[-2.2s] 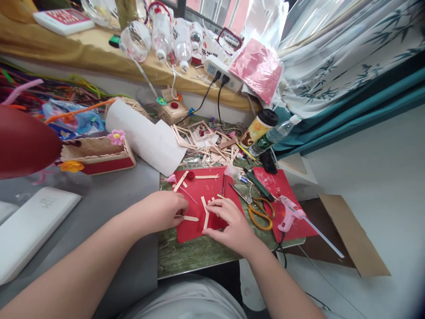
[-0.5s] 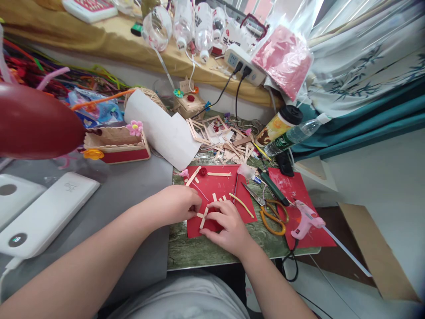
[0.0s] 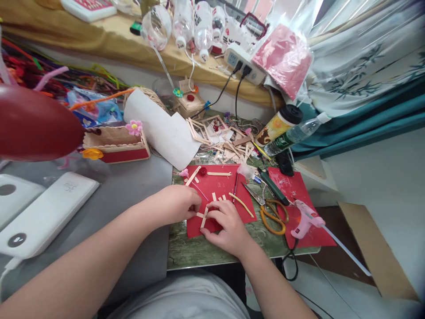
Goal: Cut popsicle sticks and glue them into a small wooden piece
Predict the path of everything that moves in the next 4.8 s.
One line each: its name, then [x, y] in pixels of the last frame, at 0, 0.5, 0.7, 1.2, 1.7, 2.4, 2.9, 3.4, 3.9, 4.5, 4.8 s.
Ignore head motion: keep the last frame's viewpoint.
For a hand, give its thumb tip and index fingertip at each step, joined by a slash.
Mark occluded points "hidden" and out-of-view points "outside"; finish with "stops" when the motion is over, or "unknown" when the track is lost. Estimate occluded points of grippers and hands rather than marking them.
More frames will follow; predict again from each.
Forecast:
right hand: [204, 229]/[205, 219] [203, 231]/[205, 213] [204, 230]/[205, 211] [204, 226]/[204, 210] [201, 231]/[204, 211] [203, 227]/[205, 210] [203, 227]/[205, 219] [202, 228]/[206, 221] [202, 229]/[207, 208] [219, 215]/[217, 205] [229, 213]/[222, 202]

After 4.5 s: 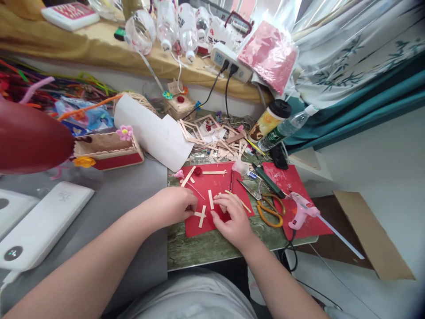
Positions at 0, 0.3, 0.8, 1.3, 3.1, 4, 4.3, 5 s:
pink hot glue gun: [303, 208] [303, 208] [303, 208] [316, 211] [232, 227] [227, 226] stops
short cut popsicle stick: [202, 216] [204, 214] [205, 213] [207, 213] stops
right hand: [215, 213]/[213, 204] [225, 210]/[218, 199] [307, 231]/[321, 238] [306, 211]/[302, 213] [230, 233]/[224, 221] [227, 233]/[218, 224] stops

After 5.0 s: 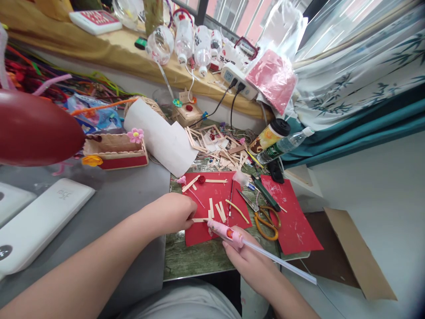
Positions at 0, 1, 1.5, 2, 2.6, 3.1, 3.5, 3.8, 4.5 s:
pink hot glue gun: [228, 235] [231, 236] hidden hidden [307, 222] stops
right hand: [228, 242]/[218, 234] [231, 243]/[220, 225] unknown

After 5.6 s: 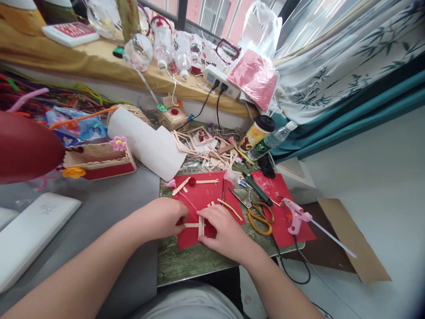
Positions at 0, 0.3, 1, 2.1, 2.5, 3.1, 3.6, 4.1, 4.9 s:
left hand: [179, 224]/[179, 225] [179, 224]/[179, 225] [179, 225]/[180, 226] [204, 235]/[204, 218] [205, 235]/[205, 218] [204, 234]/[205, 221] [203, 234]/[205, 221] [203, 234]/[204, 223] [202, 235]/[204, 226]
right hand: [201, 239]/[196, 215] [201, 240]/[195, 216] [200, 241]/[195, 217] [209, 239]/[206, 215] [208, 240]/[206, 216] [207, 238]/[206, 225] [207, 238]/[207, 227] [208, 238]/[205, 227] [210, 237]/[206, 230]

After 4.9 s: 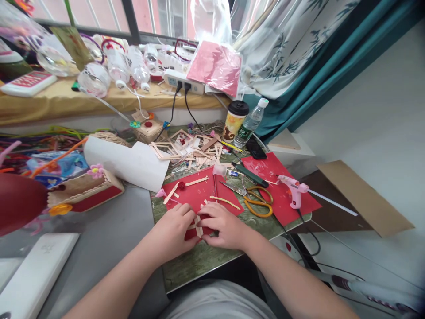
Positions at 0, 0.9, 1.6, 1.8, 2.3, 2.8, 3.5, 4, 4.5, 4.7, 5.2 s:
pink hot glue gun: [294, 189] [294, 189] [294, 189] [294, 189] [294, 189] [294, 189] [293, 186] [291, 188] [223, 237] [218, 241] [214, 241]
short cut popsicle stick: [198, 228] [197, 227] [198, 227] [198, 227] [198, 227] [197, 227] [198, 219] [199, 220] [196, 225] stops
short cut popsicle stick: [201, 227] [201, 227] [201, 226] [201, 226] [201, 226] [200, 226] [202, 218] [202, 218] [198, 223] stops
left hand: [196, 236]/[197, 227] [197, 234]/[197, 225] [197, 236]/[198, 222] [197, 235]/[199, 222] [197, 235]/[199, 221] [179, 234]/[178, 229] [184, 227]/[181, 229] [184, 226]/[179, 230] [181, 236]/[175, 240] stops
right hand: [205, 235]/[200, 230] [204, 236]/[200, 229] [204, 237]/[200, 226] [204, 236]/[200, 227] [205, 236]/[199, 227] [233, 228]/[228, 225] [285, 198]/[295, 193] [281, 198]/[281, 197] [222, 248]/[216, 234] [219, 250]/[212, 241] [215, 250]/[207, 242]

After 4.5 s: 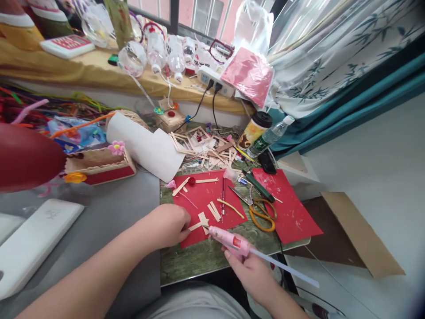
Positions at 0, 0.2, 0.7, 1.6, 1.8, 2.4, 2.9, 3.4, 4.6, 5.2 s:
pink hot glue gun: [231, 241] [224, 244] [219, 243] [217, 244] [218, 243] [219, 242] [219, 242] [220, 244] [304, 211] [305, 209]
right hand: [227, 252]/[222, 237] [224, 254]/[218, 243] [220, 253]/[212, 242] [219, 251]/[216, 253] [220, 251]/[216, 251] [221, 251]/[215, 247] [221, 250]/[216, 250] [222, 251]/[217, 252] [294, 215]/[294, 217] [295, 215]/[296, 217]

